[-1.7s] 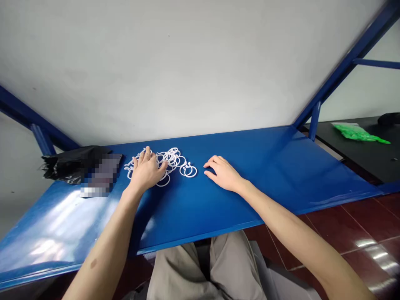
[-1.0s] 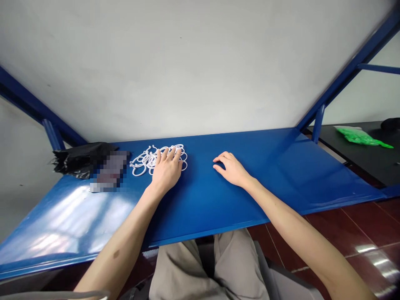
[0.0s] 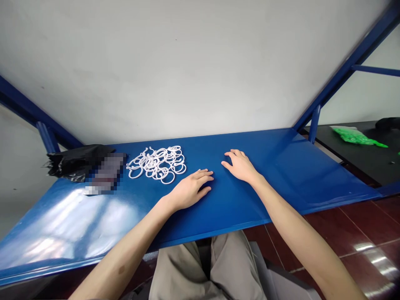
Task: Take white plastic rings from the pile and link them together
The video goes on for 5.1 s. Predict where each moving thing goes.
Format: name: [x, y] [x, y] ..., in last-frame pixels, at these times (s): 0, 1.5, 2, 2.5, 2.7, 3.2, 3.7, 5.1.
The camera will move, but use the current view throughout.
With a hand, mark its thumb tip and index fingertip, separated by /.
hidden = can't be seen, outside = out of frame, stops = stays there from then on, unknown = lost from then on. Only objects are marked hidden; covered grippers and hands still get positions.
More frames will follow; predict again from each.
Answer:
white plastic ring: hidden hidden [196, 169] [204, 167] [208, 165] [203, 168] [201, 171] [230, 156]
left hand: [210, 188]/[215, 180] [175, 163]/[179, 161] [185, 163]/[185, 164] [183, 163]/[184, 163] [184, 161]/[183, 158] [199, 166]/[199, 167] [200, 167]/[200, 165] [177, 164]/[177, 165]
right hand: [223, 161]/[225, 154] [223, 162]/[224, 154] [211, 167]/[209, 159] [205, 172]/[207, 173] [207, 170]/[208, 171] [203, 173]/[205, 164] [205, 169]/[204, 168] [232, 151]/[231, 150]

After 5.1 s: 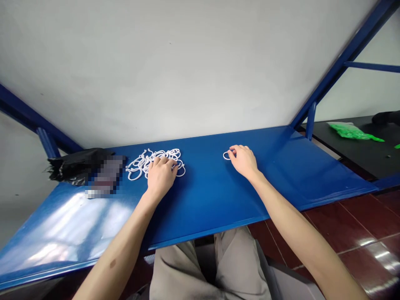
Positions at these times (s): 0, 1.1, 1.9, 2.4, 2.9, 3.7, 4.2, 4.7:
white plastic ring: hidden [200, 169] [199, 177] [229, 152] [231, 152] stops
left hand: [176, 165]/[177, 166] [198, 166]/[199, 168] [198, 174]/[198, 178] [177, 163]/[177, 160] [179, 161]/[180, 161] [203, 176]/[203, 176] [198, 171]/[199, 175] [197, 172]/[197, 170]
right hand: [230, 150]/[229, 150] [206, 168]/[202, 165] [203, 176]/[197, 176] [232, 150]/[228, 149] [234, 148]/[235, 145] [205, 167]/[204, 166] [202, 171]/[200, 172] [203, 169]/[200, 169]

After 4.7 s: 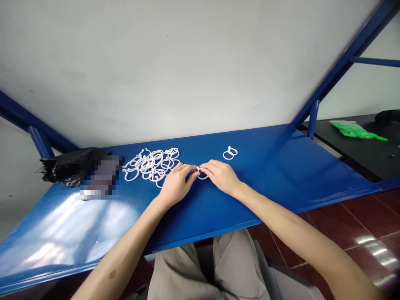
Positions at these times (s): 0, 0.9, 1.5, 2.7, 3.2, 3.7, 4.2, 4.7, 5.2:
white plastic ring: [202, 173] [224, 150] stops
white plastic ring: hidden hidden [189, 164] [199, 175] [224, 152] [229, 149] stops
white plastic ring: hidden hidden hidden [179, 168] [181, 168] [187, 165] [201, 168] [200, 174] [200, 176]
left hand: [197, 172]/[197, 171] [176, 168]/[179, 167] [194, 169]/[193, 166] [194, 172]/[197, 174] [190, 170]/[184, 168] [188, 169]/[188, 172] [203, 176]/[204, 174] [195, 171]/[198, 170] [197, 173]/[199, 174]
right hand: [203, 169]/[199, 169] [230, 147]/[229, 145] [205, 166]/[202, 165] [202, 173]/[196, 172] [226, 149]/[224, 148] [232, 145]/[232, 147] [204, 168]/[203, 169] [203, 172]/[200, 172] [203, 174]/[201, 176]

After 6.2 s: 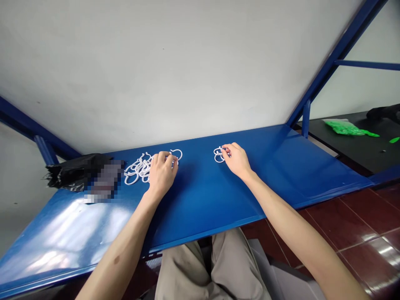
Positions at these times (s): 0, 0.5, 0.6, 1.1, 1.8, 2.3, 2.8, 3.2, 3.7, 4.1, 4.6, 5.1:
white plastic ring: [172, 164] [199, 167] [199, 168] [200, 176] [229, 157] stops
white plastic ring: hidden hidden hidden hidden hidden hidden [194, 171] [197, 173] [201, 171] [235, 149] [236, 155] [233, 157]
white plastic ring: [176, 155] [176, 155] [176, 155] [176, 155] [176, 155] [176, 155] [176, 155] [176, 155] [176, 155] [176, 155] [176, 166] [186, 166]
left hand: [176, 161]/[177, 160] [196, 171]/[194, 173] [195, 170]/[193, 168] [195, 175]/[198, 173] [168, 167]/[170, 163] [173, 161]/[177, 156] [190, 167]/[192, 165] [195, 172]/[197, 169] [195, 171]/[198, 166] [179, 168]/[178, 165] [183, 168]/[183, 170] [198, 175]/[198, 175]
right hand: [223, 150]/[220, 149] [203, 166]/[199, 167] [203, 166]/[197, 165] [203, 174]/[197, 171] [230, 154]/[228, 154] [230, 153]/[228, 151] [201, 171]/[199, 165] [201, 173]/[196, 172] [204, 167]/[198, 166] [238, 150]/[237, 146] [235, 150]/[237, 149] [202, 170]/[200, 168]

